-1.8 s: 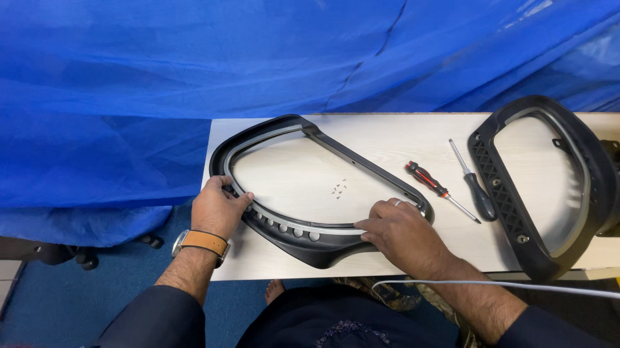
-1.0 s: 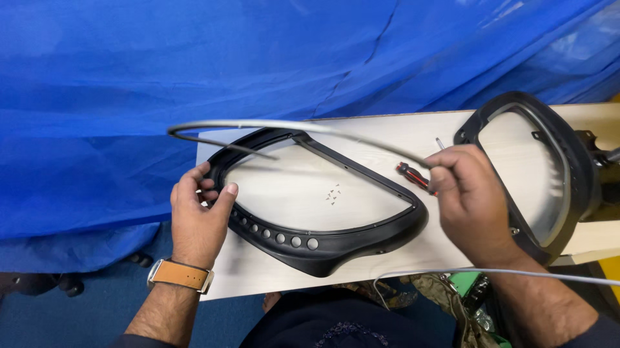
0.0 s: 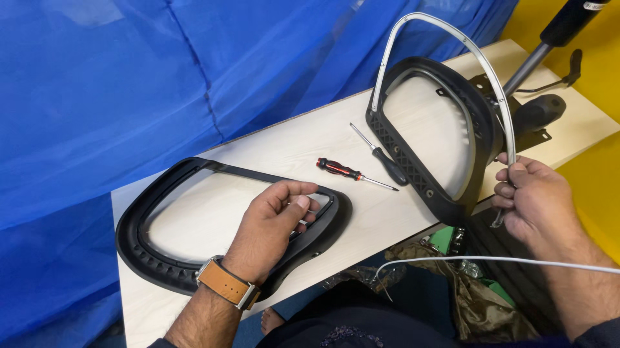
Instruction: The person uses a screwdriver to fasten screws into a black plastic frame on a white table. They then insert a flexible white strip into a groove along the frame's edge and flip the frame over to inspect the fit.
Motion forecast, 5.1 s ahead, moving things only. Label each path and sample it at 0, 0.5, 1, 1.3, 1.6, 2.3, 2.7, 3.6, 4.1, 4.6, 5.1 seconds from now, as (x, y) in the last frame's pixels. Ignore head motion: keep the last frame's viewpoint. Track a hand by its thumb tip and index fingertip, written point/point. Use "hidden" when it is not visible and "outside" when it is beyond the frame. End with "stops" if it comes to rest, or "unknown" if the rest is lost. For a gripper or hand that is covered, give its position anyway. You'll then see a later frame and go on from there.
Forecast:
black plastic armrest frame: (231, 230) (231, 230) (231, 230) (231, 230) (218, 251) (251, 225) (392, 197) (537, 165) (529, 153) (530, 142) (497, 141)
curved flexible white strip: (455, 33) (202, 126) (157, 285) (161, 296) (162, 295) (179, 259) (309, 191) (463, 136) (455, 127) (458, 116) (431, 118)
black plastic armrest frame with fitted trim: (434, 137) (434, 137) (434, 137) (434, 137) (434, 137) (434, 137) (434, 137) (437, 128) (424, 126) (394, 139) (283, 193)
left hand: (304, 200)/(316, 193) (176, 206)/(218, 190) (172, 274)/(179, 277) (169, 286)/(141, 297) (165, 284)/(128, 300) (181, 238)/(172, 242) (266, 197)/(272, 202) (400, 136)/(378, 143) (379, 125)/(367, 136) (357, 116)/(343, 117) (233, 170)/(223, 172)
right hand: (509, 163)/(501, 159) (357, 208)/(348, 199) (292, 263)/(282, 255) (284, 270)/(278, 262) (280, 291)/(269, 255) (310, 298)/(300, 253) (401, 294)/(418, 242) (503, 261)/(541, 216) (503, 254)/(531, 198) (512, 248)/(543, 194) (468, 232)/(498, 190)

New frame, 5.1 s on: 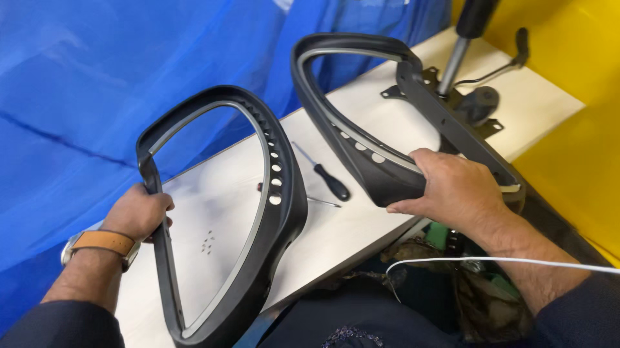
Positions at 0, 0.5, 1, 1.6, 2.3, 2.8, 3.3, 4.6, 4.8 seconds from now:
black plastic armrest frame: (402, 126) (370, 132) (361, 131) (340, 146) stops
curved flexible white strip: (334, 116) (313, 146) (306, 151) (281, 172) stops
black plastic armrest frame with fitted trim: (223, 213) (151, 303) (153, 329) (158, 322) (165, 312) (136, 333) (33, 339) (139, 278) (111, 294)
red and black screwdriver: (308, 197) (308, 197) (308, 197) (308, 197) (271, 202) (209, 223) outside (233, 250) (218, 249)
left hand: (169, 200)/(161, 204) (87, 320)/(85, 322) outside (101, 342)/(101, 347) (111, 330)/outside outside (65, 274)/(71, 282) (100, 319)/(131, 314) (53, 345)/(124, 314)
right hand: (393, 216)/(414, 170) (384, 201)/(396, 164) (378, 196)/(391, 166) (320, 187)/(322, 174) (268, 199)/(273, 181) (214, 222)/(207, 206) outside/(132, 337) (238, 252)/(239, 230) (231, 268)/(231, 243)

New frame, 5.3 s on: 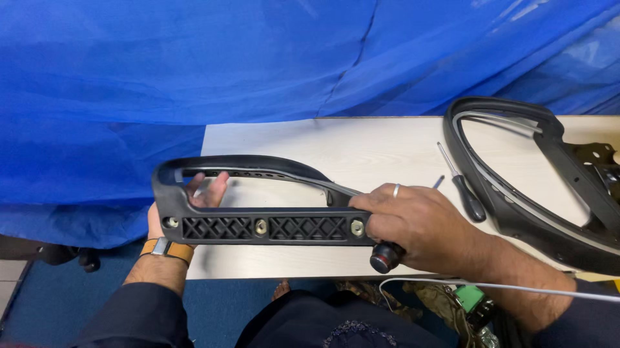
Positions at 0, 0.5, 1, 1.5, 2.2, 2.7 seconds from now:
black plastic armrest frame with fitted trim: (271, 201) (277, 211) (284, 211) (286, 199) (306, 171) (311, 167)
red and black screwdriver: (402, 235) (406, 239) (408, 247) (435, 199) (467, 206) (463, 201)
left hand: (167, 190)/(201, 178) (154, 188)/(184, 211) (191, 210)/(208, 217) (181, 208)/(203, 214) (206, 175)/(217, 180) (222, 176)/(227, 178)
right hand: (361, 243)/(371, 232) (382, 244)/(379, 241) (383, 249)/(380, 246) (410, 200)/(415, 193) (427, 192)/(439, 194) (422, 204)/(442, 209)

